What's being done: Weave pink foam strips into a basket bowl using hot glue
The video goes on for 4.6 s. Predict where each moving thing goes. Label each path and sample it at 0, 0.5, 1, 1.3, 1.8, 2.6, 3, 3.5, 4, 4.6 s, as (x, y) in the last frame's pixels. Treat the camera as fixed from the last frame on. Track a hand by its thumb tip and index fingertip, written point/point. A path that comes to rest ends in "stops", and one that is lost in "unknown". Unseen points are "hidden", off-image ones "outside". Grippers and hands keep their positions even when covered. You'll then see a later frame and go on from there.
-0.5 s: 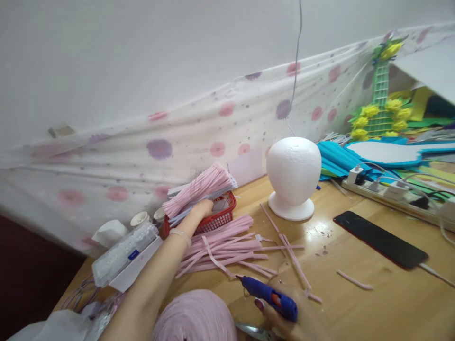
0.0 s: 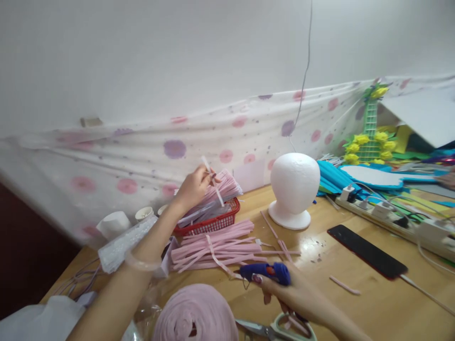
blue hot glue gun: (266, 273) (236, 262) (231, 270) (231, 276) (233, 279) (225, 305) (216, 303) (220, 300) (217, 300) (221, 299)
long translucent glue stick: (213, 181) (179, 212) (192, 219) (220, 228) (277, 222) (252, 286) (234, 278) (236, 274) (231, 276) (235, 276)
pink coiled strip bowl: (196, 318) (196, 318) (196, 318) (196, 318) (196, 318) outside (195, 340) stops
left hand: (215, 173)/(215, 175) (181, 196)/(178, 196) (198, 209)/(198, 217) (233, 230)/(216, 235) (205, 249)/(205, 234) outside outside outside outside outside
right hand: (251, 276)/(257, 290) (222, 280)/(237, 285) (213, 301)/(234, 297) (212, 308)/(232, 299) (216, 311)/(246, 305) (204, 335)/(236, 334) (195, 329)/(230, 325) (200, 328)/(230, 326) (197, 319)/(218, 304) (203, 319)/(236, 329)

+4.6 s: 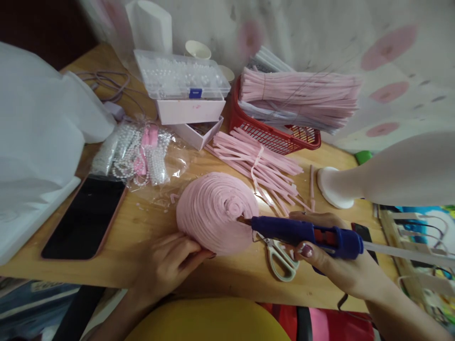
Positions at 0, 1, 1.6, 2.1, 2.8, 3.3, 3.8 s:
blue hot glue gun: (311, 235) (319, 235) (317, 232) (314, 227) (317, 233) (326, 234) (360, 255)
long translucent glue stick: (411, 256) (436, 263) (434, 260) (434, 256) (445, 266) outside hidden
pink coiled strip bowl: (218, 213) (217, 213) (217, 213) (216, 213) (217, 213) (217, 215) (221, 247)
left hand: (209, 249)/(199, 256) (208, 248)/(199, 256) (206, 248)/(199, 257) (208, 247)/(198, 256) (207, 246)/(198, 257) (201, 252)/(194, 260) outside/(452, 190)
right hand: (299, 246)/(295, 255) (300, 250)/(296, 250) (297, 243)/(290, 243) (289, 235)/(287, 239) (292, 239)/(289, 244) (299, 239)/(294, 242) (306, 244)/(294, 238)

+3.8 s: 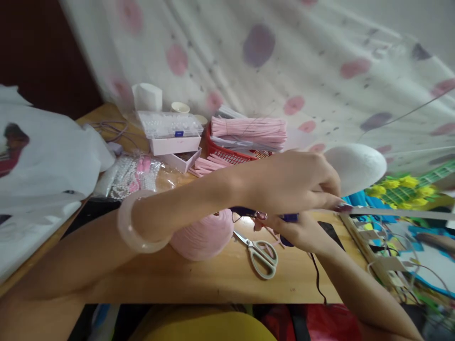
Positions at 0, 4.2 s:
blue hot glue gun: (284, 217) (310, 230)
long translucent glue stick: (380, 212) (317, 222)
left hand: (297, 174)/(295, 168) (160, 214)/(161, 206)
right hand: (253, 215)/(253, 221) (308, 250)/(315, 260)

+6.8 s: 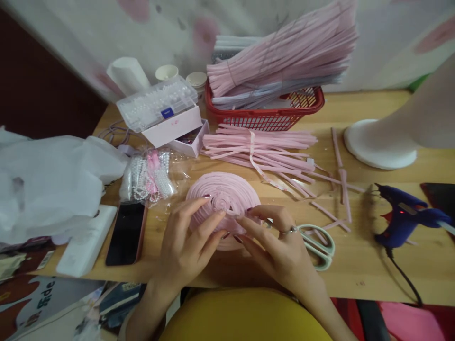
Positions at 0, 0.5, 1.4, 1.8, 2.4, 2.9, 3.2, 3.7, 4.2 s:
left hand: (216, 224)/(220, 213) (217, 227)/(223, 219) (212, 225)/(224, 219) (214, 227)/(224, 216) (215, 227)/(224, 215) (227, 232)/(224, 216) (226, 231)/(225, 219) stops
right hand: (246, 231)/(239, 220) (248, 229)/(239, 217) (250, 229)/(238, 216) (251, 229)/(239, 215) (245, 227)/(236, 208) (241, 226)/(234, 207) (244, 225)/(236, 209) (253, 234)/(244, 220) (245, 233)/(238, 216)

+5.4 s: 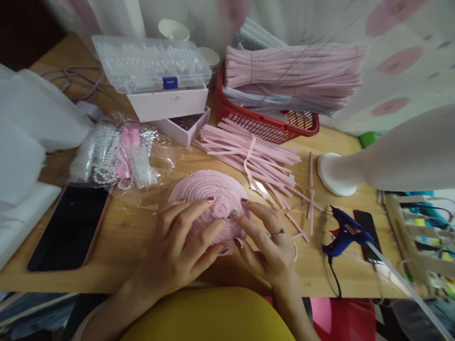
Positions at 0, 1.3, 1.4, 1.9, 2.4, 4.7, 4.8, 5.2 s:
pink coiled strip bowl: (210, 208) (219, 210) (220, 209) (223, 208) (226, 204) (229, 208) (225, 210) (216, 217)
left hand: (215, 236)/(220, 222) (213, 241)/(208, 251) (212, 245)/(213, 257) (237, 257)/(211, 247) (233, 259)/(223, 237) (211, 225)/(200, 223) unknown
right hand: (241, 234)/(232, 214) (248, 235)/(255, 209) (249, 244)/(257, 210) (238, 240)/(258, 201) (235, 239)/(297, 209) (238, 236)/(272, 211) (238, 238)/(272, 210) (238, 234)/(237, 221)

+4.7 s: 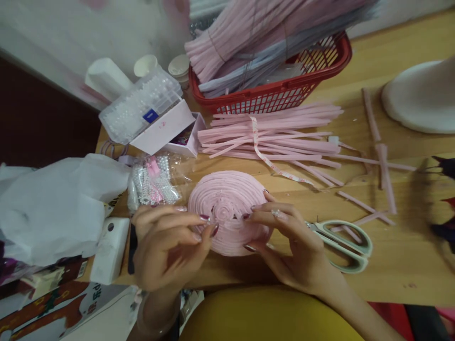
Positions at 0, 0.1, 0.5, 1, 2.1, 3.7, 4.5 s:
pink coiled strip bowl: (230, 212) (228, 215) (219, 225) (222, 225) (218, 226) (231, 223) (224, 231)
right hand: (258, 237)/(268, 210) (259, 239)/(272, 208) (255, 235)/(239, 226) (260, 237)/(249, 234) (260, 266)/(242, 223) outside/(406, 268) (356, 233)/(352, 238)

